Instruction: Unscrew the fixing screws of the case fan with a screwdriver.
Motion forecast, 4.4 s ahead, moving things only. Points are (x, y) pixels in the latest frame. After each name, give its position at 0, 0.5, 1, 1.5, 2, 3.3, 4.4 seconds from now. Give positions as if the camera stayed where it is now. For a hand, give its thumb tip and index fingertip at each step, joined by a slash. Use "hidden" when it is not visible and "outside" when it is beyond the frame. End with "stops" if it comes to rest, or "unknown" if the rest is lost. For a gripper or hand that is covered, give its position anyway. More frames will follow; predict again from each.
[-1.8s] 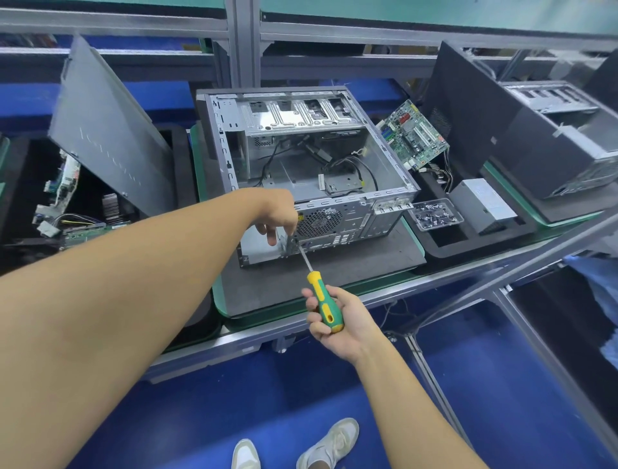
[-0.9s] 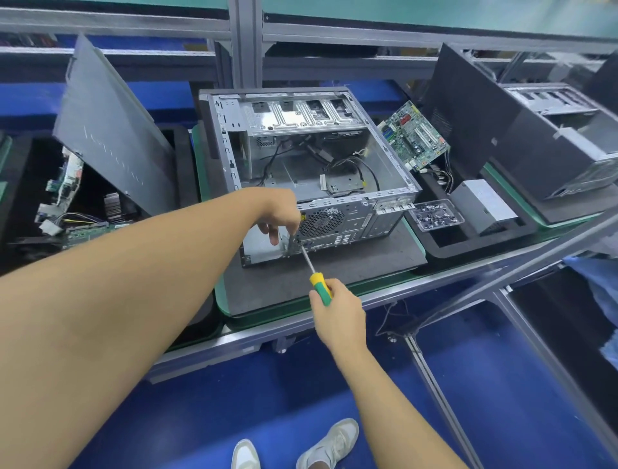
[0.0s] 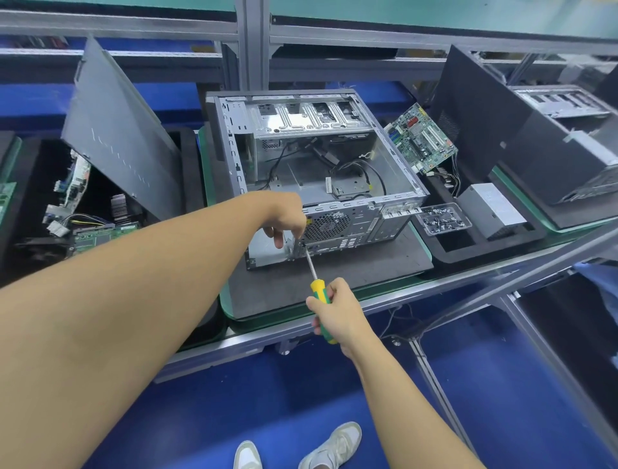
green and yellow screwdriver: (320, 293) (321, 293) (322, 293) (322, 295) (413, 288) (410, 263) (357, 279)
left hand: (296, 232)/(293, 228) (298, 232)/(295, 229) (319, 211)/(311, 222) (308, 242)/(307, 249) (376, 251)/(384, 255) (373, 193)/(361, 178) (323, 228)/(334, 211)
right hand: (311, 297)/(328, 297) (311, 291)/(320, 295) (313, 292)/(320, 295) (312, 292)/(319, 294) (405, 293)/(412, 296) (407, 264)/(406, 267) (357, 275)/(356, 283)

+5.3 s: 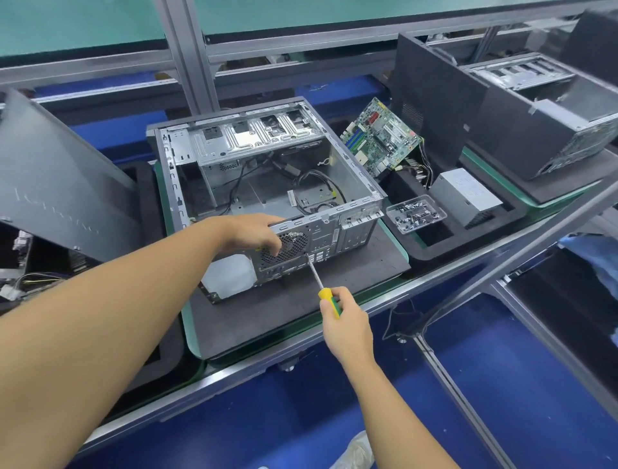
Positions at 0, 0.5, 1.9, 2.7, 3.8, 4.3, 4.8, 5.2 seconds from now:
right hand: (325, 299)/(325, 298) (321, 292)/(312, 301) (326, 296)/(340, 300) (324, 293)/(322, 306) (327, 291)/(323, 312) (329, 290)/(327, 305) (325, 287)/(322, 301) (326, 281)/(323, 294)

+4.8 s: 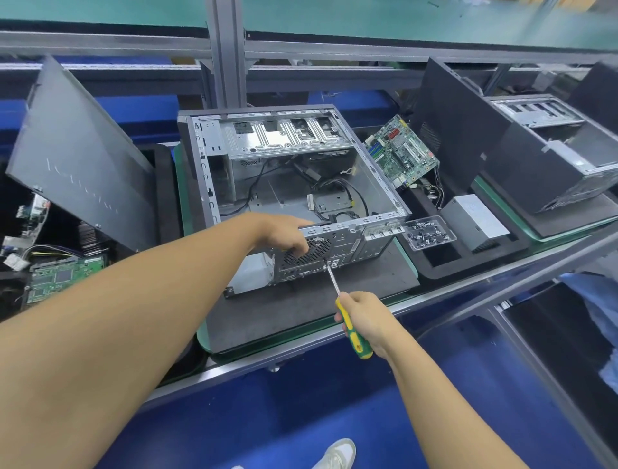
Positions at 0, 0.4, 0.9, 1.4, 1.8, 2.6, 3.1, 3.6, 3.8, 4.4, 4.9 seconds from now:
green and yellow screwdriver: (346, 309) (346, 308) (349, 307) (345, 309) (345, 311) (408, 295) (407, 291) (411, 283) (402, 278) (304, 304) (303, 307)
left hand: (298, 252)/(320, 227) (297, 251)/(320, 226) (299, 253)/(318, 228) (299, 253)/(319, 228) (299, 252)/(319, 227) (297, 253)/(320, 230) (295, 256)/(332, 240) (309, 224)/(308, 224) (295, 250)/(297, 233) (285, 245)/(299, 232) (287, 246)/(300, 232)
right hand: (341, 295)/(337, 308) (342, 288)/(337, 301) (329, 295)/(342, 296) (325, 297)/(333, 299) (327, 301)/(332, 303) (395, 278)/(393, 284) (396, 279)/(402, 287) (407, 278)/(394, 272) (395, 272)/(389, 257) (297, 291)/(290, 262) (301, 291)/(293, 263)

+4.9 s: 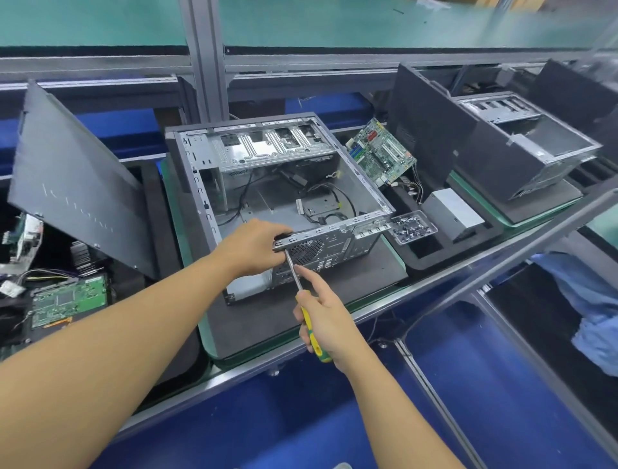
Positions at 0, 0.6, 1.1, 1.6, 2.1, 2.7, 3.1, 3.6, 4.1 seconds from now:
green and yellow screwdriver: (304, 306) (304, 303) (313, 298) (308, 299) (314, 295) stops
right hand: (301, 291)/(292, 265) (298, 285)/(290, 259) (303, 283)/(287, 299) (297, 295)/(312, 297) (301, 295)/(313, 294) (302, 299)/(316, 293) (306, 296)/(313, 299) (314, 302)/(317, 302) (317, 299)/(313, 307)

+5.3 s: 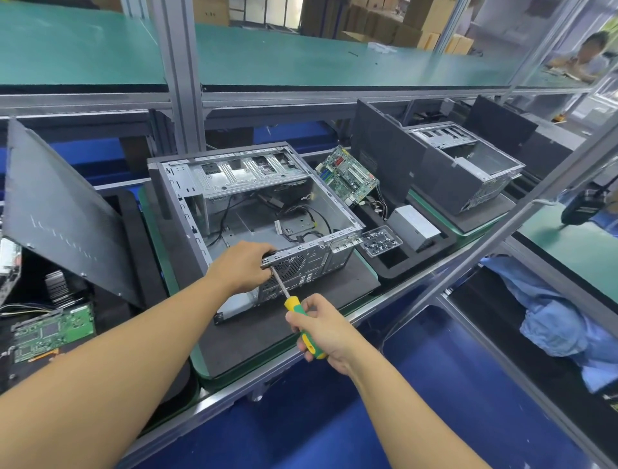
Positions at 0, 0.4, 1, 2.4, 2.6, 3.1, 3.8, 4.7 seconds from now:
green and yellow screwdriver: (295, 309) (300, 309) (298, 307) (296, 309) (297, 310) (290, 275) (285, 271) (286, 306)
left hand: (268, 268)/(279, 253) (269, 270)/(275, 250) (270, 272)/(274, 249) (266, 251)/(261, 266) (265, 249)/(256, 261) (267, 251)/(256, 265) (272, 250)/(270, 259) (270, 249)/(270, 256)
right hand: (286, 314)/(297, 314) (298, 305)/(297, 309) (303, 304)/(293, 313) (287, 312)/(291, 306) (289, 314)/(292, 308) (273, 271)/(274, 273) (268, 271)/(264, 274) (284, 300)/(272, 313)

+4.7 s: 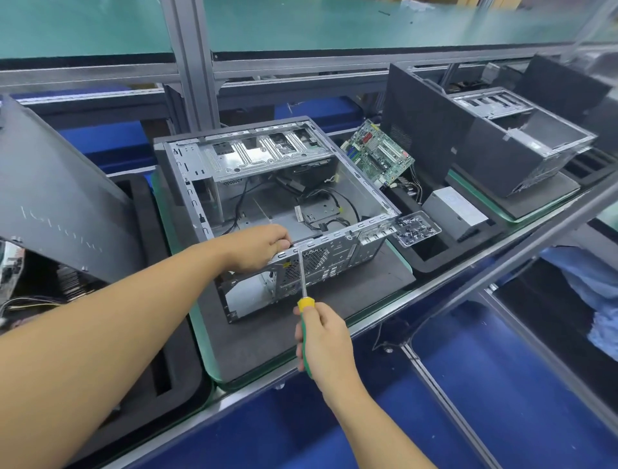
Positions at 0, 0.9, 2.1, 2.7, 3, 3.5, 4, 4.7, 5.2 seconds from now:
green and yellow screwdriver: (307, 309) (303, 320) (312, 317) (310, 317) (312, 316) (305, 318) (291, 316) (284, 316) (309, 314)
right hand: (304, 301)/(290, 317) (301, 310)/(303, 341) (309, 313)/(310, 338) (308, 312)/(309, 337) (311, 312)/(309, 335) (299, 316)/(304, 317) (285, 311)/(292, 343) (278, 310)/(276, 335) (302, 310)/(308, 309)

